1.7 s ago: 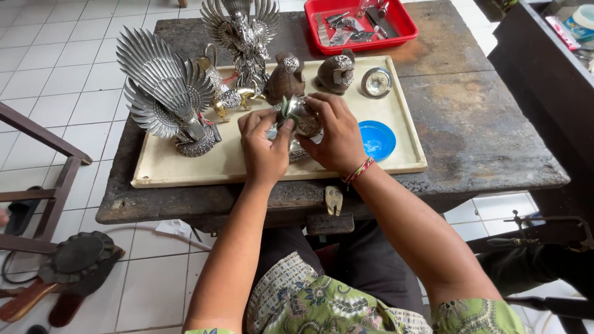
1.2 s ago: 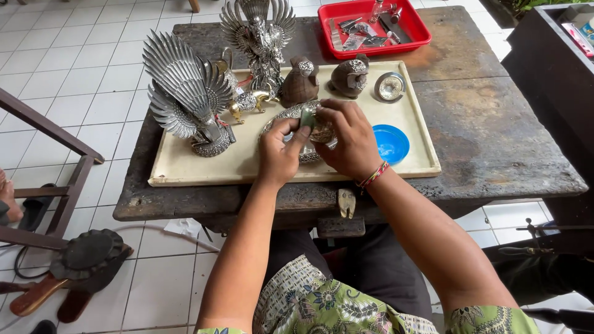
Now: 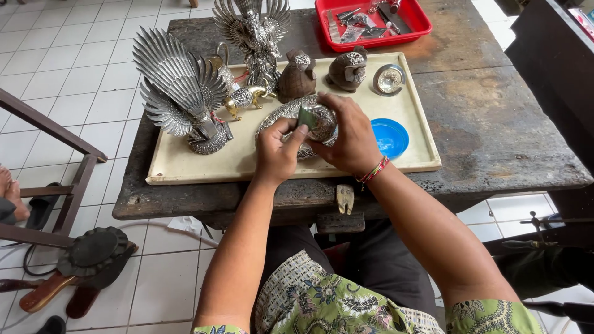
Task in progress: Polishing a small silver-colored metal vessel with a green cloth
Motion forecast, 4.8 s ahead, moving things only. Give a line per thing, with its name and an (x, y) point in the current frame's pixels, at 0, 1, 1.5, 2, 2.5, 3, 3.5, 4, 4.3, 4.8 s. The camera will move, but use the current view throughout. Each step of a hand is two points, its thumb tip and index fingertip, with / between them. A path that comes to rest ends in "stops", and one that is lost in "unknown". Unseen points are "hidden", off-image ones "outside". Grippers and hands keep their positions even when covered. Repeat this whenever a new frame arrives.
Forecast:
small silver vessel: (321, 123) (314, 129) (312, 126) (319, 125) (318, 122) (316, 126) (321, 124) (322, 127) (325, 129) (334, 125)
left hand: (305, 124)/(308, 133) (304, 120)/(298, 139) (317, 124)/(300, 142) (305, 124)/(307, 125) (303, 125)/(307, 130) (306, 119)/(306, 134) (309, 120)/(311, 135) (315, 126)/(308, 145) (310, 111)/(312, 135) (318, 112)/(320, 133)
right hand: (313, 137)/(321, 98) (310, 144)/(306, 101) (311, 143)/(308, 102) (315, 138)/(316, 94) (314, 135)/(316, 95) (311, 141)/(313, 99) (309, 144)/(319, 97) (310, 154)/(318, 101) (322, 144)/(314, 112) (315, 152)/(329, 95)

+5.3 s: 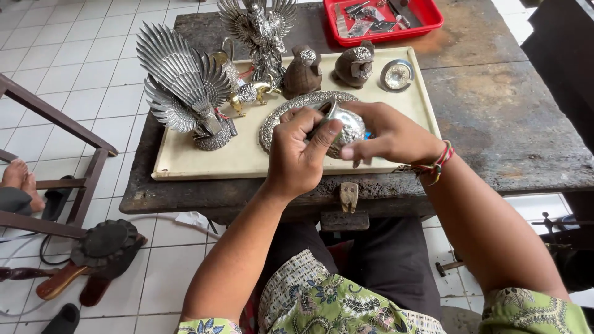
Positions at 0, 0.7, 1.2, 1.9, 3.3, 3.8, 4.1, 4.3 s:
small silver vessel: (344, 129) (346, 120) (350, 119) (352, 130) (384, 139) (362, 138) (365, 136) (357, 127)
green polishing cloth: hidden hidden hidden (347, 140) hidden (352, 141) (350, 154) (348, 142)
left hand: (336, 121)/(331, 142) (347, 126)/(332, 144) (352, 131)/(335, 144) (347, 140)/(336, 157) (383, 156)/(363, 168) (366, 143)/(343, 161) (371, 150)/(346, 164) (366, 136)/(347, 153)
right hand: (338, 155)/(319, 124) (339, 153)/(335, 127) (347, 165)/(329, 119) (340, 171)/(334, 125) (381, 193)/(360, 92) (355, 182)/(352, 118) (354, 167)/(354, 119) (358, 137)/(363, 103)

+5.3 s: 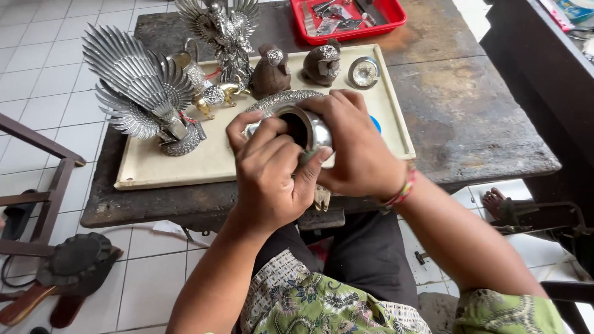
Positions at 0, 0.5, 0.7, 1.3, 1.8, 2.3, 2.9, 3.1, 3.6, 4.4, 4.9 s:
small silver vessel: (308, 133) (320, 148) (299, 123) (302, 118) (294, 123) (298, 126) (303, 118) (296, 113) (308, 106) (269, 69) (287, 76)
green polishing cloth: (308, 156) (318, 179) (308, 143) (294, 130) (286, 125) (292, 125) (301, 116) (297, 109) (313, 109) (261, 52) (288, 57)
left hand: (325, 148)/(297, 172) (331, 176)/(304, 189) (320, 134)/(298, 160) (311, 126)/(298, 144) (295, 120)/(295, 139) (301, 124)/(298, 142) (313, 118)/(305, 134) (306, 107)/(301, 121) (299, 111)/(306, 100) (254, 59)/(249, 40) (264, 31)/(286, 39)
right hand: (307, 151)/(300, 108) (313, 191)/(297, 131) (313, 135)/(290, 103) (288, 137)/(289, 98) (288, 147)/(288, 108) (296, 147)/(294, 109) (306, 129)/(308, 110) (306, 115)/(304, 97) (294, 129)/(307, 93) (293, 82)/(307, 8) (296, 64)/(314, 66)

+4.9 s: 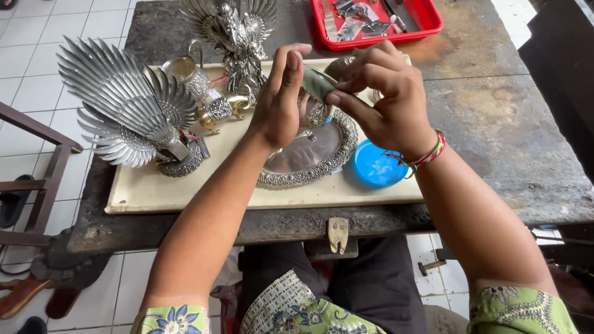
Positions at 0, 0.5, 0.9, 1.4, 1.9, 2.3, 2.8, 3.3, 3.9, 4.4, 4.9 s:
small silver vessel: (313, 104) (305, 101) (294, 115) (307, 123) (293, 113) (296, 111) (298, 111) (298, 113) (291, 106) (298, 103) (316, 102)
green polishing cloth: (317, 84) (304, 90) (293, 101) (331, 98) (303, 123) (378, 65) (285, 124) (311, 111) (323, 108) (320, 108) (347, 94)
left hand: (292, 55)/(314, 56) (274, 67)/(298, 108) (251, 80)/(256, 66) (252, 77)/(319, 91) (249, 78)/(288, 71) (247, 76)/(299, 69) (252, 81)/(302, 83) (251, 92)/(289, 79) (288, 114)/(295, 78) (308, 128)/(294, 88) (315, 125)/(293, 72)
right hand: (327, 94)/(347, 97) (328, 105)/(318, 87) (318, 121)/(315, 93) (363, 90)/(356, 79) (316, 138)/(314, 116) (396, 78)/(395, 61) (304, 168)/(298, 139) (310, 158)/(317, 114) (321, 131)/(322, 101) (330, 147)/(332, 113) (328, 134)/(341, 83)

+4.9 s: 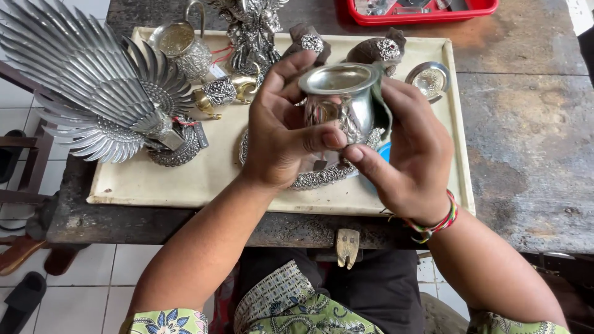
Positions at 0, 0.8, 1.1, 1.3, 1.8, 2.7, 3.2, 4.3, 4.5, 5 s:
small silver vessel: (340, 105) (345, 95) (354, 87) (357, 93) (327, 111) (295, 92) (311, 106) (320, 104) (314, 96) (298, 87)
green polishing cloth: (381, 100) (378, 121) (395, 115) (394, 106) (376, 124) (334, 66) hidden hidden (355, 113) (329, 115)
left hand: (336, 137)/(311, 59) (339, 110)/(302, 59) (335, 105)/(311, 52) (343, 118)/(317, 53) (359, 146)/(352, 77) (321, 122)/(303, 64) (339, 131)/(336, 101) (350, 127)/(347, 96) (339, 113)/(339, 88) (321, 96)/(328, 84)
right hand: (352, 151)/(374, 84) (353, 136)/(343, 86) (358, 134)/(378, 91) (362, 144)/(367, 67) (336, 157)/(373, 105) (315, 190)/(337, 94) (342, 159)/(342, 76) (364, 131)/(345, 54) (385, 127)/(368, 58) (317, 174)/(335, 83)

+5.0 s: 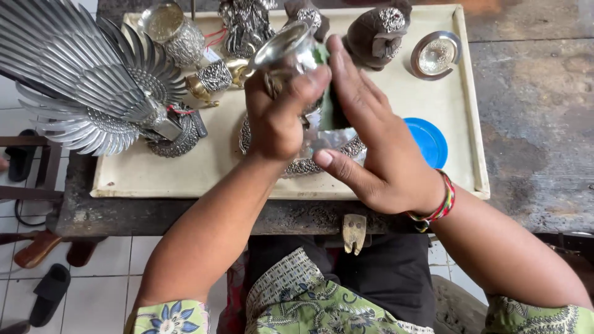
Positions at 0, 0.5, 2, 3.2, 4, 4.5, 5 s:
small silver vessel: (292, 63) (320, 75) (317, 79) (329, 84) (308, 81) (305, 77) (303, 71)
green polishing cloth: (328, 93) (356, 66) (410, 155) (427, 87) (321, 109) (340, 127) (344, 86)
left hand: (318, 71)/(325, 58) (346, 80)/(347, 59) (347, 84)/(335, 95) (317, 64)/(355, 46) (301, 60)/(307, 107) (276, 51)/(279, 92) (310, 73)/(316, 67)
right hand: (317, 157)/(333, 57) (363, 90)/(355, 46) (394, 182)/(405, 177) (467, 73)/(442, 53) (315, 170)/(325, 107) (339, 157)/(348, 99) (324, 148)/(349, 76)

